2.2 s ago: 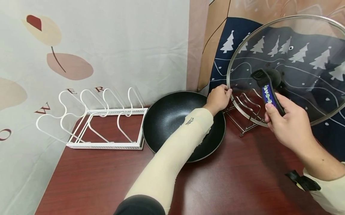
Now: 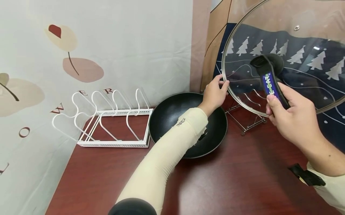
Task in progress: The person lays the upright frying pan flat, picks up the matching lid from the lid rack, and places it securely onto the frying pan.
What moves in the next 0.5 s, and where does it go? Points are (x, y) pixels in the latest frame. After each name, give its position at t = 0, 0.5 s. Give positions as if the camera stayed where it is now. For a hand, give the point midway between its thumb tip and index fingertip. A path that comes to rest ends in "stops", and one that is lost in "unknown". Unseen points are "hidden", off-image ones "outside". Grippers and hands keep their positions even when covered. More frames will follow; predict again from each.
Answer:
glass lid with black handle: (290, 54) (284, 59)

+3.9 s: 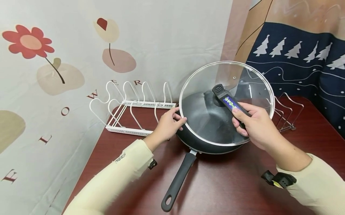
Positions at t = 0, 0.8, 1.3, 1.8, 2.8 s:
glass lid with black handle: (226, 103) (217, 111) (214, 115) (212, 117) (210, 120)
left hand: (179, 113) (174, 118) (172, 120) stops
right hand: (226, 108) (218, 109) (216, 109) (215, 110) (215, 113)

